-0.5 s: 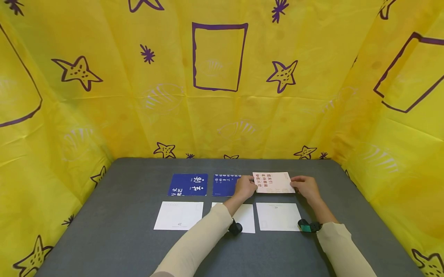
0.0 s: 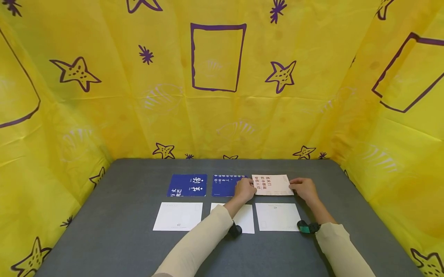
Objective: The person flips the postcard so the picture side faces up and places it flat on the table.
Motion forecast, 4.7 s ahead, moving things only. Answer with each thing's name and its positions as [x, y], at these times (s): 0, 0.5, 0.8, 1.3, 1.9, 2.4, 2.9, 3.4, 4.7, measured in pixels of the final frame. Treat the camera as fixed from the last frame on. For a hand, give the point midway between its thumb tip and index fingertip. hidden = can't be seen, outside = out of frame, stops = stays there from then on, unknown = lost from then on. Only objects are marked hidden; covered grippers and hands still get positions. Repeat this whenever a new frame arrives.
left hand: [253, 188] [252, 193] [254, 188] [242, 187] [214, 191] [190, 198] [167, 205] [159, 218] [158, 217]
right hand: [289, 187] [289, 188] [288, 186] [275, 189] [253, 196] [229, 201] [207, 209] [197, 218] [198, 217]

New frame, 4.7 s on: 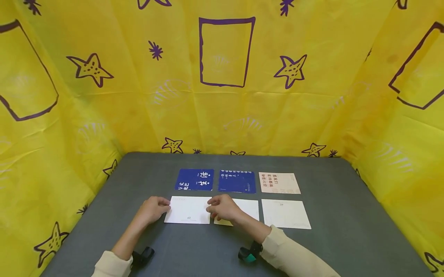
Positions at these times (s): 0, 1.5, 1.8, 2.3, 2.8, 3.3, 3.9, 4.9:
pink postcard with red and gray text: [189, 210] [189, 204] [189, 204] [189, 200] [191, 198] [192, 198] [192, 199] [190, 204]
left hand: [166, 209] [163, 209] [164, 207] [164, 203] [165, 199] [166, 201] [166, 202] [165, 208]
right hand: [203, 210] [207, 208] [208, 207] [209, 204] [209, 200] [210, 200] [210, 200] [210, 205]

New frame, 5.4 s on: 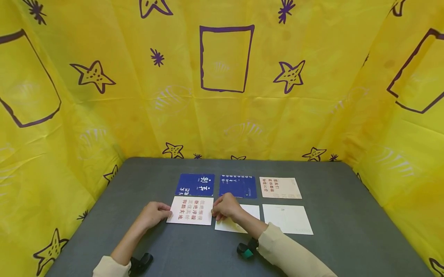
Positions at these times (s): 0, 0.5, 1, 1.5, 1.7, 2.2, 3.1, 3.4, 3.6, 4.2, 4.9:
left hand: [167, 215] [167, 211] [181, 205] [196, 207] [202, 210] [211, 214] [214, 215] [215, 216] [216, 217] [212, 217] [210, 212]
right hand: [209, 214] [210, 213] [218, 207] [230, 206] [233, 208] [242, 210] [254, 216] [254, 216] [254, 215] [255, 216] [257, 213]

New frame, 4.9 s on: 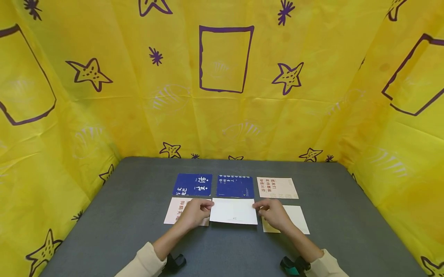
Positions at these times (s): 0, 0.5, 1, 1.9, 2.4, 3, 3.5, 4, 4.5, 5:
white postcard with dark text: [234, 211] [234, 208] [234, 205] [233, 201] [234, 203] [234, 201] [235, 200] [237, 203] [237, 206] [237, 209]
left hand: [208, 212] [209, 211] [208, 208] [209, 204] [209, 203] [210, 201] [210, 199] [213, 203] [212, 207] [212, 211]
right hand: [255, 213] [253, 210] [254, 208] [255, 206] [256, 205] [255, 204] [257, 203] [258, 205] [258, 208] [258, 211]

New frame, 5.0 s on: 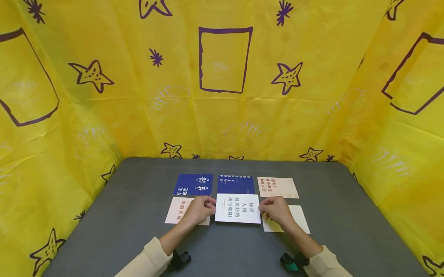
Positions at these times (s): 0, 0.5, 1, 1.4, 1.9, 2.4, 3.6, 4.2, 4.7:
left hand: [213, 210] [213, 213] [214, 215] [215, 214] [224, 208] [242, 212] [264, 218] [266, 217] [262, 219]
right hand: [258, 210] [256, 213] [255, 217] [256, 215] [266, 207] [283, 208] [298, 215] stops

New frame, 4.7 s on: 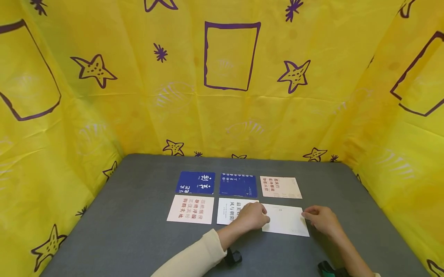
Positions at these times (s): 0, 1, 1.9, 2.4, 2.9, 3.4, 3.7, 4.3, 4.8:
red postcard with white back: [285, 219] [288, 220] [288, 219] [288, 219] [289, 218] [288, 216] [287, 215] [289, 209] [290, 204]
left hand: [265, 219] [271, 219] [269, 217] [270, 217] [269, 216] [266, 213] [264, 211] [266, 205] [266, 203]

